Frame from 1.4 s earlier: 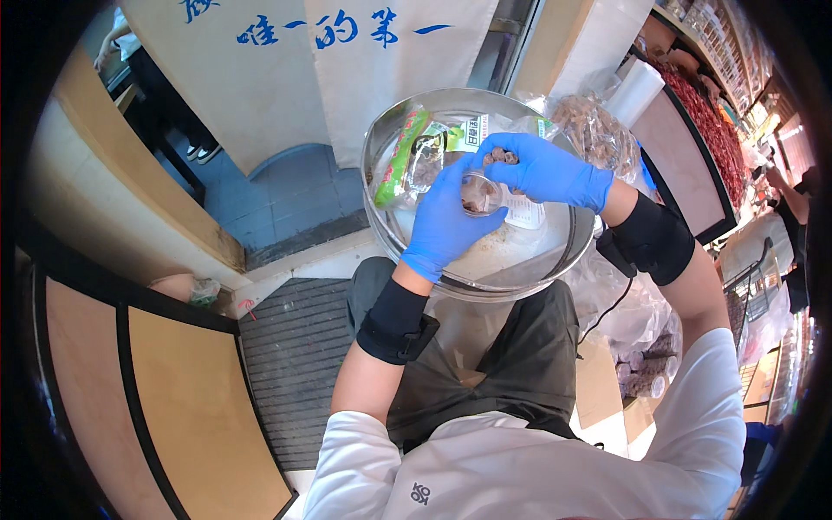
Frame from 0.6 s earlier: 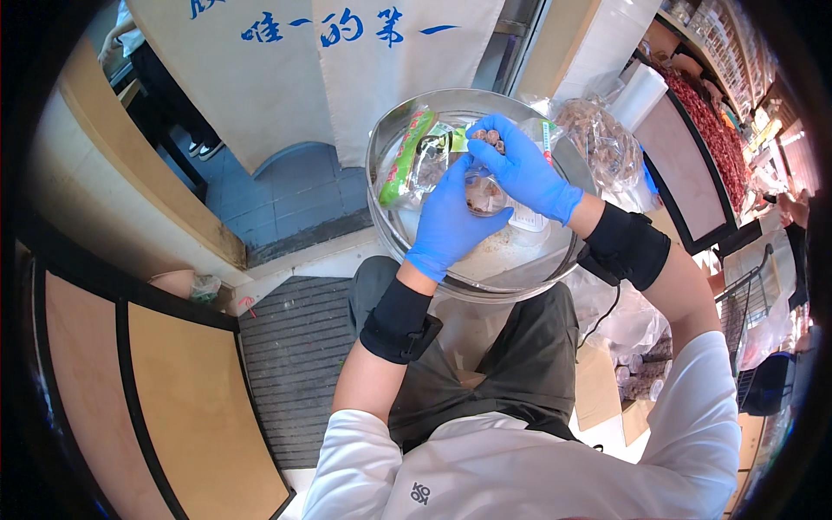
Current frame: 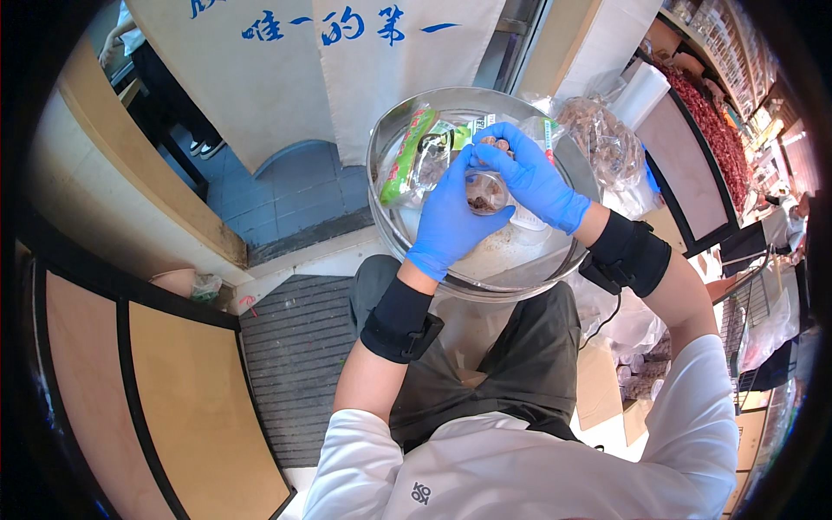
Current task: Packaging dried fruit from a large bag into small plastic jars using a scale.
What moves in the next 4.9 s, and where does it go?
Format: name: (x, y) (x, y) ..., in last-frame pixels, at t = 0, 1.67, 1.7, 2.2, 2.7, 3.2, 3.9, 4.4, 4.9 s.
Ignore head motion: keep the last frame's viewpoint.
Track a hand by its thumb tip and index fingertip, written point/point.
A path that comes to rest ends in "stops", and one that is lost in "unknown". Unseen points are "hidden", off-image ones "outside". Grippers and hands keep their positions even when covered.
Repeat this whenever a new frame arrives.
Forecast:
clear plastic jar: (485, 194) (484, 200) (485, 199) (490, 199) (469, 202) (469, 201) (481, 196) stops
handful of brown dried fruit: hidden hidden hidden hidden hidden hidden (507, 152) (484, 169) (485, 158)
left hand: (512, 209)/(477, 141) (507, 210)/(482, 181) (508, 211)/(483, 181) (514, 210)/(493, 177) (492, 212)/(475, 178) (488, 212)/(473, 172) (506, 210)/(470, 150) (514, 207)/(468, 136) (513, 209)/(471, 140)
right hand: (481, 147)/(476, 141) (480, 183)/(478, 178) (480, 182)/(478, 178) (478, 181)/(475, 177) (455, 191)/(453, 188) (467, 178)/(463, 179) (503, 110)/(491, 134) (479, 143)/(467, 155) (484, 132)/(476, 144)

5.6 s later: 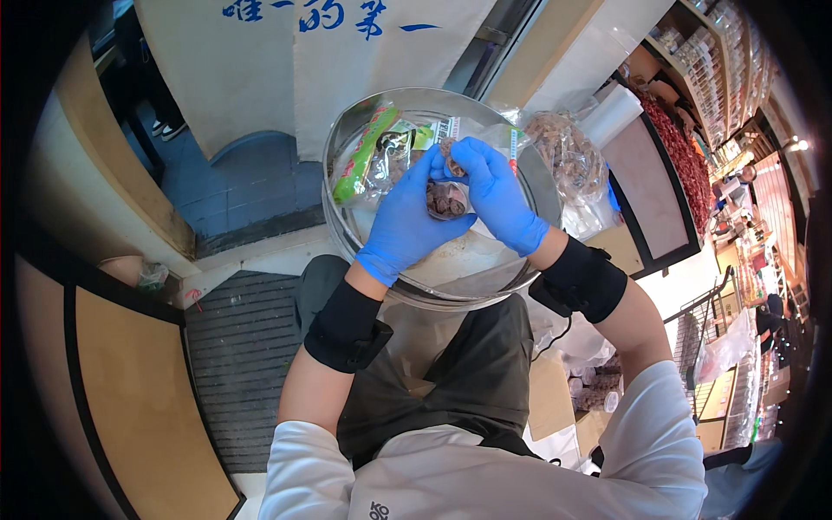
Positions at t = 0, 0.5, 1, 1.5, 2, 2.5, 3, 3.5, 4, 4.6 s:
clear plastic jar: (446, 200) (445, 200) (444, 200) (420, 228) (452, 234) (446, 229) (439, 239) (437, 240) (447, 235) (440, 244)
left hand: (475, 216)/(445, 143) (474, 217)/(439, 146) (471, 218)/(442, 160) (444, 200)/(428, 193) (450, 185)/(447, 177) (450, 180)/(440, 176) (460, 195)/(419, 192) (457, 173)/(420, 187) (444, 165)/(429, 162) (449, 230)/(430, 195)
right hand: (453, 151)/(444, 150) (449, 191)/(444, 185) (454, 196)/(451, 177) (445, 186)/(451, 176) (445, 192)/(446, 184) (427, 188)/(430, 178) (440, 214)/(441, 204) (441, 210)/(441, 203) (457, 200)/(457, 188) (447, 207)/(438, 193)

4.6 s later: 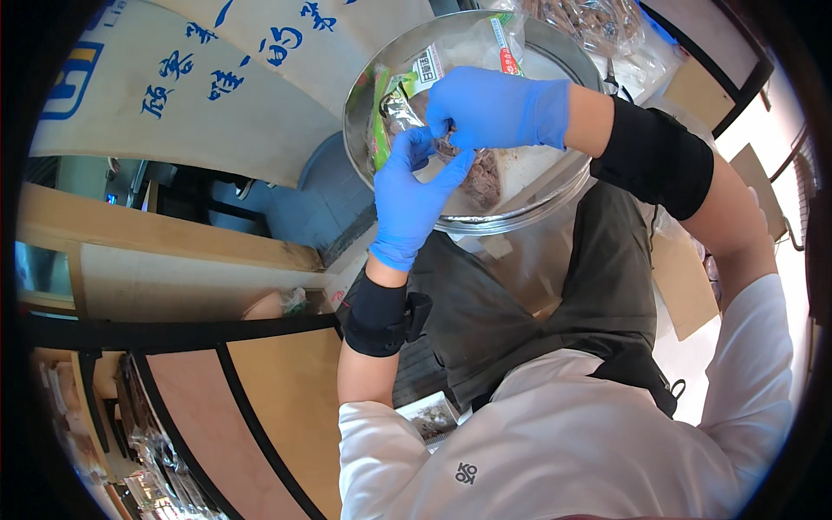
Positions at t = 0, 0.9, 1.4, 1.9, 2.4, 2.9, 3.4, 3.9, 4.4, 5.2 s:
clear plastic jar: (469, 172) (473, 174) (468, 148) (469, 149) (473, 150) (466, 146) (477, 147) (473, 140) (479, 143) (480, 139)
handful of brown dried fruit: hidden hidden hidden hidden hidden hidden hidden (493, 80) (461, 81) (475, 89)
left hand: (467, 155)/(436, 132) (467, 158)/(429, 129) (478, 159)/(437, 125) (492, 162)/(440, 132) (500, 161)/(450, 131) (493, 154)/(443, 125) (501, 158)/(447, 128) (499, 152)/(447, 118) (503, 153)/(452, 119) (503, 142)/(466, 105)
right hand: (454, 135)/(442, 127) (434, 143)/(436, 130) (491, 130)/(489, 125) (452, 109)/(450, 99) (451, 112)/(447, 101) (455, 117)/(448, 110) (465, 118)/(466, 122) (452, 69)/(472, 80) (428, 94)/(452, 92) (450, 49)/(461, 84)

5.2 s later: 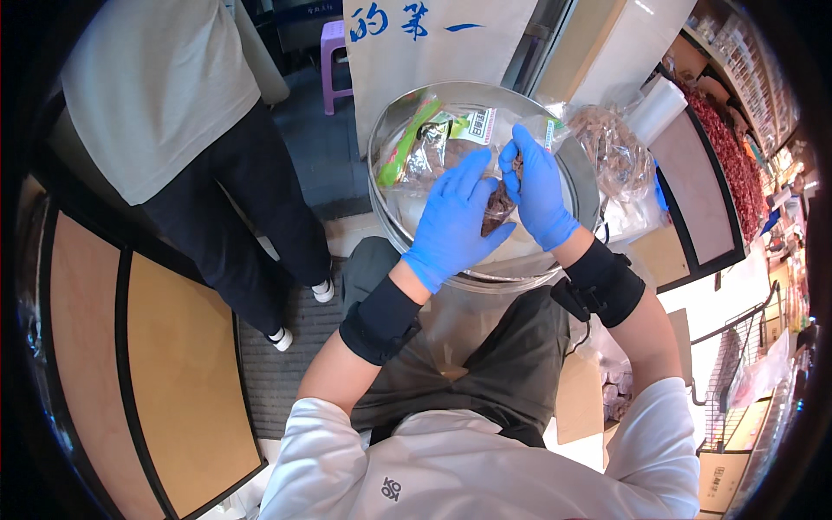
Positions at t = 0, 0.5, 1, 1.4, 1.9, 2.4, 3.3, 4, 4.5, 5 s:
handful of brown dried fruit: (516, 166) (523, 166) (534, 163) (519, 164) (526, 160) (524, 156) hidden hidden hidden hidden
left hand: (510, 217)/(503, 174) (511, 212)/(506, 175) (513, 213)/(510, 183) (513, 215)/(500, 157) (512, 212)/(501, 151) (500, 223)/(496, 181) (512, 221)/(503, 185) (508, 223)/(504, 186) (511, 225)/(508, 183) (504, 224)/(499, 183)
right hand: (520, 125)/(508, 155) (537, 128)/(521, 145) (549, 132)/(531, 144) (521, 139)/(510, 140) (514, 148)/(502, 150) (507, 143)/(494, 145) (528, 147)/(495, 152) (510, 173)/(489, 164) (515, 186)/(507, 166) (504, 188)/(497, 161)

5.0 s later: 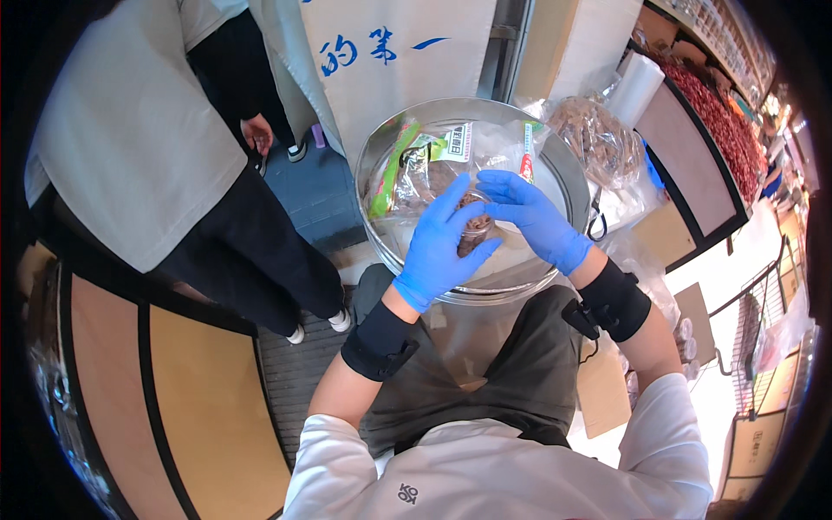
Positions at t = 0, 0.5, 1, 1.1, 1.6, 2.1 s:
clear plastic jar: (473, 224) (495, 222) (525, 231) (534, 233) (589, 251) (589, 251)
left hand: (494, 237)/(482, 198) (480, 230)/(471, 192) (482, 233)/(474, 197) (480, 232)/(474, 196) (474, 202)/(468, 190) (438, 156)/(438, 154)
right hand: (489, 202)/(479, 176) (493, 193)/(480, 183) (530, 241)/(534, 238) (534, 243)/(540, 234) (509, 234)/(518, 213) (513, 237)/(526, 217)

